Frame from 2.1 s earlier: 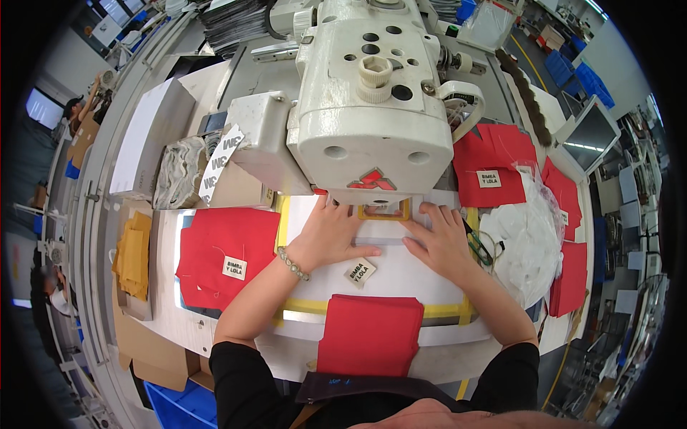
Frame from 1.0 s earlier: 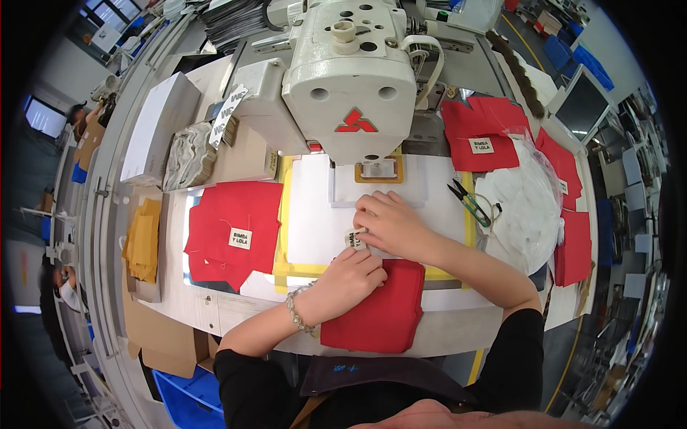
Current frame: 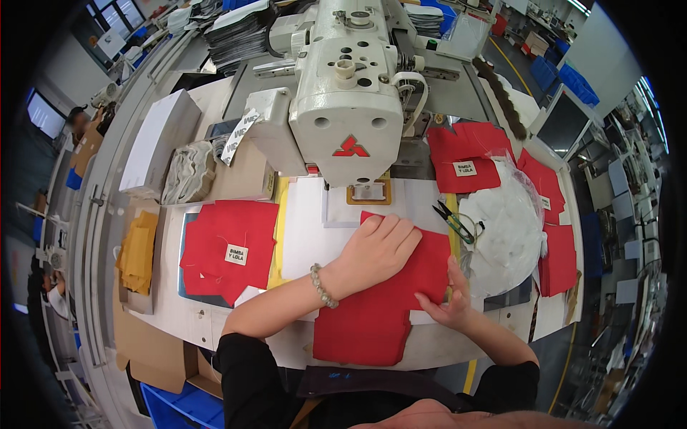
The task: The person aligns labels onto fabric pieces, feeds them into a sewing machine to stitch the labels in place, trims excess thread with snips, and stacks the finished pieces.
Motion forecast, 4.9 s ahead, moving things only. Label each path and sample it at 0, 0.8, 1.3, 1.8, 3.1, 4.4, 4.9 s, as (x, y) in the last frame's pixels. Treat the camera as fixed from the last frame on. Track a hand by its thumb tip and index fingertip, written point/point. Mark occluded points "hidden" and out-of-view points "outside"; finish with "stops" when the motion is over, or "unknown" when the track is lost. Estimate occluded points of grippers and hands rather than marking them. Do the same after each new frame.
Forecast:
red fabric piece: (406, 261) (422, 215) (396, 202) (370, 205) (370, 210) stops
left hand: (403, 243)/(408, 237) (382, 252)/(393, 242) (355, 234)/(364, 224) (330, 229)/(338, 215) (337, 242)/(329, 220) stops
right hand: (420, 290)/(448, 289) (447, 234)/(442, 220) (425, 221)/(419, 210) (410, 216)/(413, 205) (414, 224)/(411, 208) (412, 219)/(408, 208) (412, 222)/(406, 204)

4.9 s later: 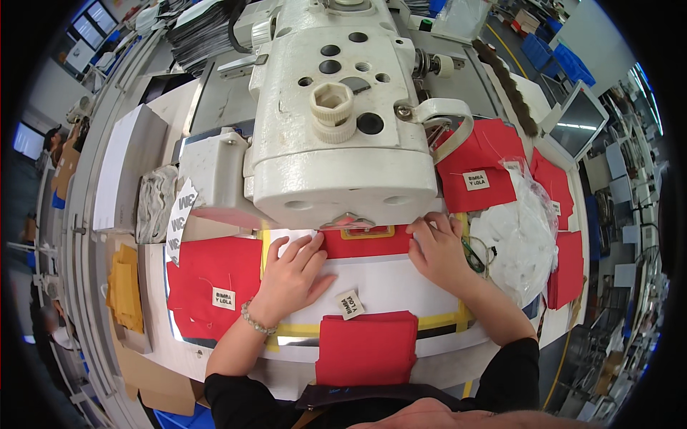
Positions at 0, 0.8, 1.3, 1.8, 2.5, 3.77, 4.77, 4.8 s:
right hand: (417, 242)/(409, 225) (435, 246)/(424, 243) (436, 248)/(424, 243) (431, 257)/(418, 246) (428, 259)/(418, 250) (422, 254)/(414, 234) (423, 242)/(416, 217) (423, 242)/(415, 217)

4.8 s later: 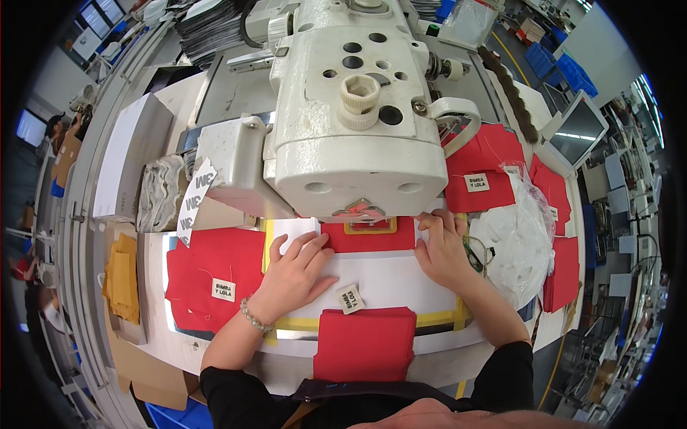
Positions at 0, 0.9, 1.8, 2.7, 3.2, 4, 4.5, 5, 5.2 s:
cream BIMBA Y LOLA label: (350, 299) (350, 299) (350, 299) (347, 300) (351, 296) (374, 296) (371, 273) (367, 223) (367, 220)
right hand: (424, 241)/(418, 215) (434, 252)/(423, 244) (429, 254)/(419, 248) (359, 288)/(359, 277) (353, 287)/(346, 281) (384, 285)/(399, 270) (384, 262)/(397, 242) (374, 212)/(381, 201) (374, 209)/(382, 198)

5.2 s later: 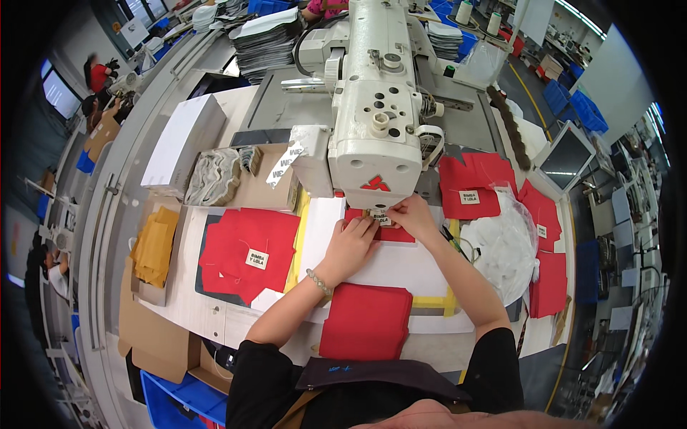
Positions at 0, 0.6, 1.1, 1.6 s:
left hand: (377, 245)/(376, 225) (383, 254)/(376, 221) (390, 253)/(380, 218) (389, 254)/(382, 218)
right hand: (387, 213)/(394, 206) (387, 210)/(393, 203) (389, 209)/(393, 200) (403, 228)/(396, 219)

